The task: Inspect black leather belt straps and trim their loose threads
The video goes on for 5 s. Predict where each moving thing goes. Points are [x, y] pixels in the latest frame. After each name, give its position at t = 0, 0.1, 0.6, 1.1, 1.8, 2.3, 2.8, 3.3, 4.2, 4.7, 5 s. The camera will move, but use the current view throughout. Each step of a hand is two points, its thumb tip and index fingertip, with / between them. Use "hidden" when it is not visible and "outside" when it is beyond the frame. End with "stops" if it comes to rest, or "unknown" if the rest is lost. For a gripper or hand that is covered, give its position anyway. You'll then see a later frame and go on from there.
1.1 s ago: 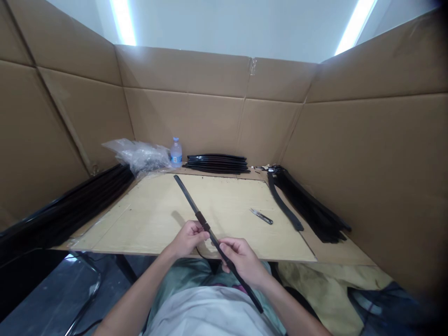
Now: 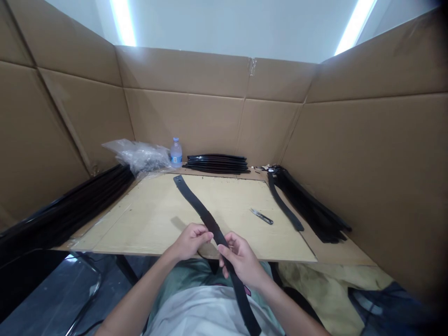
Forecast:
black strap with dark brown wrapped middle: [217, 234] [217, 234] [214, 235] [218, 236] [226, 235] [228, 234] [229, 234] [229, 234] [228, 239] [229, 235] [226, 233]
left hand: [213, 234]/[206, 246] [213, 234]/[206, 246] [216, 243]/[214, 244] [216, 238]/[215, 247] [224, 237]/[227, 245] [228, 236]/[231, 238] [229, 237]/[232, 238] [229, 236]/[231, 238] [228, 245]/[228, 241] [227, 235]/[222, 242] [221, 228]/[217, 236]
right hand: [221, 245]/[224, 248] [222, 243]/[226, 247] [218, 249]/[220, 238] [221, 247]/[229, 250] [222, 247]/[233, 245] [232, 231]/[230, 239] [233, 229]/[235, 241] [234, 229]/[236, 244] [227, 253]/[234, 249] [234, 230]/[235, 244] [234, 229]/[231, 239]

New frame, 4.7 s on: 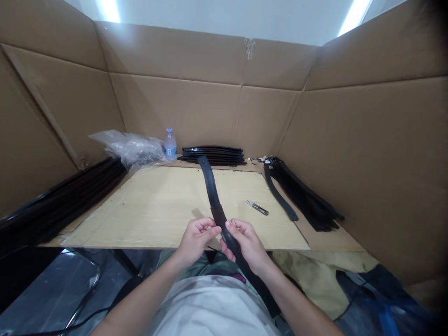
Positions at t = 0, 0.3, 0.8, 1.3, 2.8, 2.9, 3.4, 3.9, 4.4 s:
black strap with dark brown wrapped middle: [223, 228] [221, 225] [215, 221] stops
left hand: [222, 228]/[217, 235] [216, 220]/[212, 228] [207, 211]/[202, 220] [207, 212]/[201, 220] [213, 217]/[204, 221] [212, 217]/[204, 224] [214, 220]/[206, 223] [214, 222]/[205, 227] [220, 228]/[213, 226]
right hand: [229, 222]/[230, 236] [228, 221]/[226, 232] [224, 228]/[217, 221] [215, 234]/[214, 232] [217, 237]/[217, 234] [216, 239]/[222, 236] [221, 230]/[218, 226] [222, 232]/[229, 237] [216, 241]/[219, 235]

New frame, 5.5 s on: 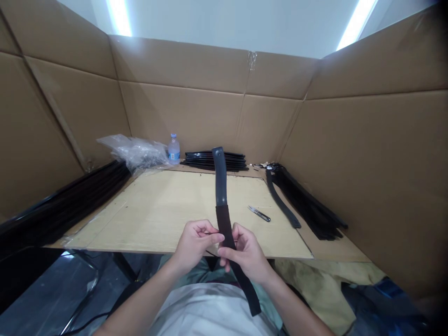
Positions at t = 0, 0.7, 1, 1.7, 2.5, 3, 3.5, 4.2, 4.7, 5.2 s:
left hand: [224, 235]/[215, 239] [225, 237]/[216, 239] [225, 235]/[216, 238] [226, 238]/[217, 239] [224, 237]/[221, 236] [224, 239]/[224, 234] [224, 237]/[223, 237] [225, 232]/[223, 237] [224, 234]/[216, 233] [225, 238]/[224, 237]
right hand: [220, 248]/[233, 243] [218, 249]/[223, 241] [223, 241]/[232, 242] [220, 251]/[220, 242] unknown

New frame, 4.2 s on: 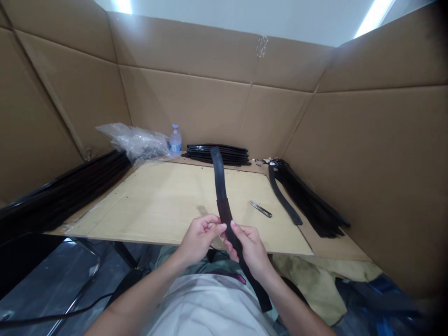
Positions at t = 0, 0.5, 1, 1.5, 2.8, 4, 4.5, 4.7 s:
left hand: [226, 226]/[224, 231] [226, 228]/[218, 227] [226, 232]/[225, 230] [228, 227]/[227, 232] [228, 229]/[223, 227] [227, 229]/[228, 232] [223, 224]/[215, 230] [223, 223]/[216, 230]
right hand: [232, 222]/[223, 238] [228, 228]/[223, 236] [225, 238]/[227, 233] [236, 223]/[226, 240] [225, 232]/[220, 229] [233, 229]/[235, 241] [233, 230]/[233, 238] [232, 229]/[231, 234]

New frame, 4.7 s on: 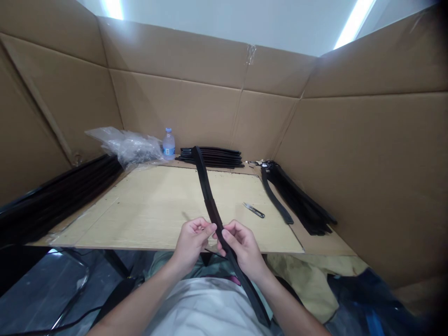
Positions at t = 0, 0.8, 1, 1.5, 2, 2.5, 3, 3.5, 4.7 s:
left hand: [216, 226]/[210, 233] [221, 234]/[215, 235] [221, 233]/[213, 236] [220, 228]/[213, 233] [222, 237]/[214, 228] [220, 235]/[212, 236] [216, 227]/[211, 230] [222, 236]/[222, 233] [220, 229]/[214, 235]
right hand: [225, 231]/[225, 236] [218, 242]/[219, 230] [218, 240]/[220, 228] [221, 234]/[218, 226] [221, 240]/[217, 222] [218, 247]/[226, 237] [224, 234]/[225, 230] [221, 236]/[222, 238] [226, 227]/[223, 239]

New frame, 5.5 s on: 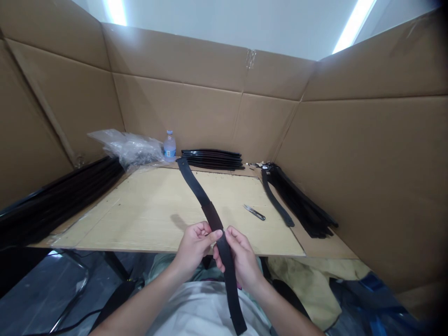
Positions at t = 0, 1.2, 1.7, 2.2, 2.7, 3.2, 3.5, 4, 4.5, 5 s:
left hand: [222, 231]/[215, 237] [219, 235]/[211, 233] [219, 239]/[216, 241] [220, 236]/[215, 242] [217, 230]/[211, 239] [219, 229]/[213, 231] [218, 229]/[210, 233] [214, 225]/[208, 232] [210, 221]/[204, 229] [214, 228]/[211, 227]
right hand: [227, 230]/[223, 242] [219, 240]/[219, 229] [217, 251]/[227, 246] [228, 231]/[230, 247] [229, 229]/[227, 242] [223, 230]/[223, 230] [216, 237]/[221, 226] [213, 241]/[219, 234] [224, 229]/[217, 225] [214, 243]/[213, 236]

